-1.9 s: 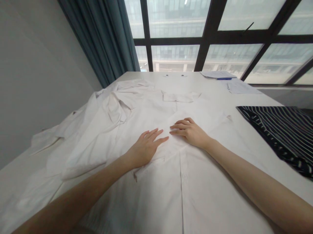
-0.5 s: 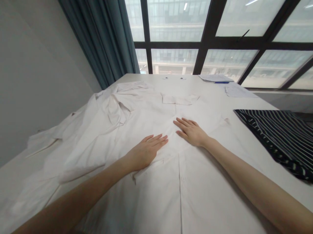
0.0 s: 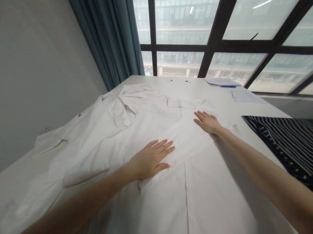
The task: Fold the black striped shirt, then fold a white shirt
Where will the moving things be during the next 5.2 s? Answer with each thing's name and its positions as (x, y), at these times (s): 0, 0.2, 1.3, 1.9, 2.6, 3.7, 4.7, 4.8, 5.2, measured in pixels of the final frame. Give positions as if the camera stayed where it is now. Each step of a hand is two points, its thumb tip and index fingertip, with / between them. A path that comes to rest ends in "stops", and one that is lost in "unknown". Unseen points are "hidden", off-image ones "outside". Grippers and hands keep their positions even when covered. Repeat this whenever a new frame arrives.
right hand: (194, 119)/(195, 113) (198, 115)/(199, 110) (199, 110)/(201, 103) (210, 121)/(210, 114) (197, 132)/(193, 123) (203, 128)/(197, 122) (181, 175)/(163, 161) (179, 177)/(160, 163) (172, 178)/(157, 164)

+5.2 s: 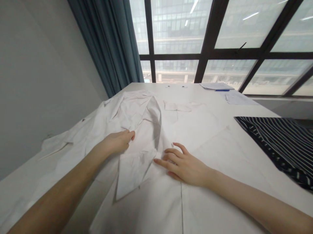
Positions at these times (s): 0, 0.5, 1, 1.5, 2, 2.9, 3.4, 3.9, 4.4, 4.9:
left hand: (126, 143)/(131, 141) (144, 145)/(140, 148) (157, 160)/(152, 153) (156, 164)/(150, 162) (166, 162)/(173, 159) (146, 123)/(150, 116) (138, 114)/(142, 111) (136, 117)/(139, 112) (152, 116)/(155, 114) (159, 112)/(156, 107)
right hand: (168, 174)/(154, 161) (170, 170)/(159, 164) (173, 162)/(162, 158) (175, 157)/(166, 153) (178, 148)/(173, 139) (204, 133)/(201, 130) (229, 144)/(221, 139) (229, 163)/(223, 151) (203, 143)/(197, 138) (186, 152)/(178, 143)

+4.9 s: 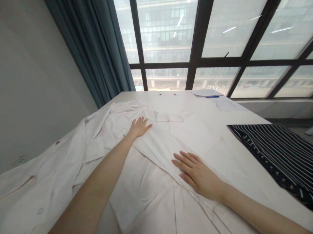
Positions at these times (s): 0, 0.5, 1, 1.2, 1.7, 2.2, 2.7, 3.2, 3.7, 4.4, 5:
left hand: (151, 124)/(147, 119) (140, 115)/(141, 110) (142, 114)/(144, 111) (152, 121)/(153, 117) (140, 125)/(141, 121) (159, 146)/(161, 137) (181, 167)/(186, 157) (180, 160)/(180, 162) (180, 164)/(183, 167) (180, 166)/(182, 168) (177, 158)/(177, 158)
right hand: (181, 175)/(172, 162) (197, 152)/(190, 148) (193, 152)/(194, 154) (193, 152)/(194, 153) (193, 151)/(195, 153) (193, 158)/(196, 154) (196, 172)/(197, 176) (198, 174)/(203, 180) (197, 176)/(200, 180) (196, 176)/(189, 172) (194, 178)/(189, 170)

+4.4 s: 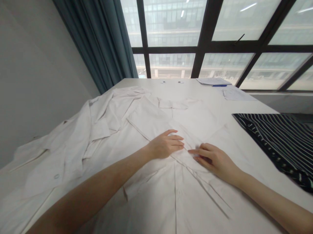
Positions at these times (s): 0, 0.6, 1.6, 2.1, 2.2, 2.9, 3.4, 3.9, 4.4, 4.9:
left hand: (181, 148)/(183, 150) (179, 141)/(179, 141) (170, 137)/(177, 136) (164, 130)/(169, 124) (167, 132)/(173, 126) (176, 144)/(180, 132) (161, 121)/(158, 112) (156, 109)/(149, 104) (152, 106)/(149, 102) (159, 124)/(158, 116)
right hand: (196, 157)/(189, 154) (194, 159)/(190, 152) (196, 157)/(186, 151) (195, 165)/(183, 150) (196, 162)/(185, 147) (197, 160)/(184, 149) stops

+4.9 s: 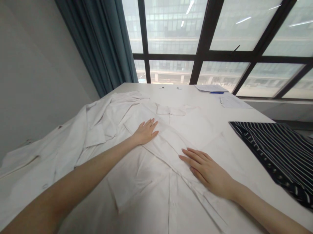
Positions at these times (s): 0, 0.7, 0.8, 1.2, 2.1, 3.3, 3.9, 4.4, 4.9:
left hand: (157, 131)/(156, 122) (161, 144)/(163, 134) (164, 149)/(167, 139) (164, 148)/(167, 139) unknown
right hand: (192, 169)/(180, 158) (191, 169)/(181, 156) (191, 169)/(181, 156) (191, 169)/(181, 157) (190, 189)/(178, 180) (193, 165)/(186, 156) unknown

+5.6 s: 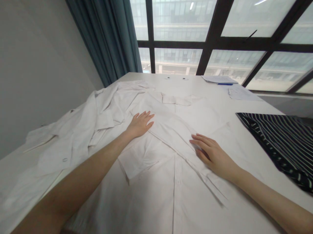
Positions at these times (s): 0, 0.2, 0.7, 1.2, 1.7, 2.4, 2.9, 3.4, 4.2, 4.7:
right hand: (197, 151)/(189, 142) (197, 151)/(189, 143) (197, 151)/(190, 142) (197, 152)/(190, 144) (197, 151)/(198, 153) (197, 152)/(197, 154) (197, 152)/(187, 146) stops

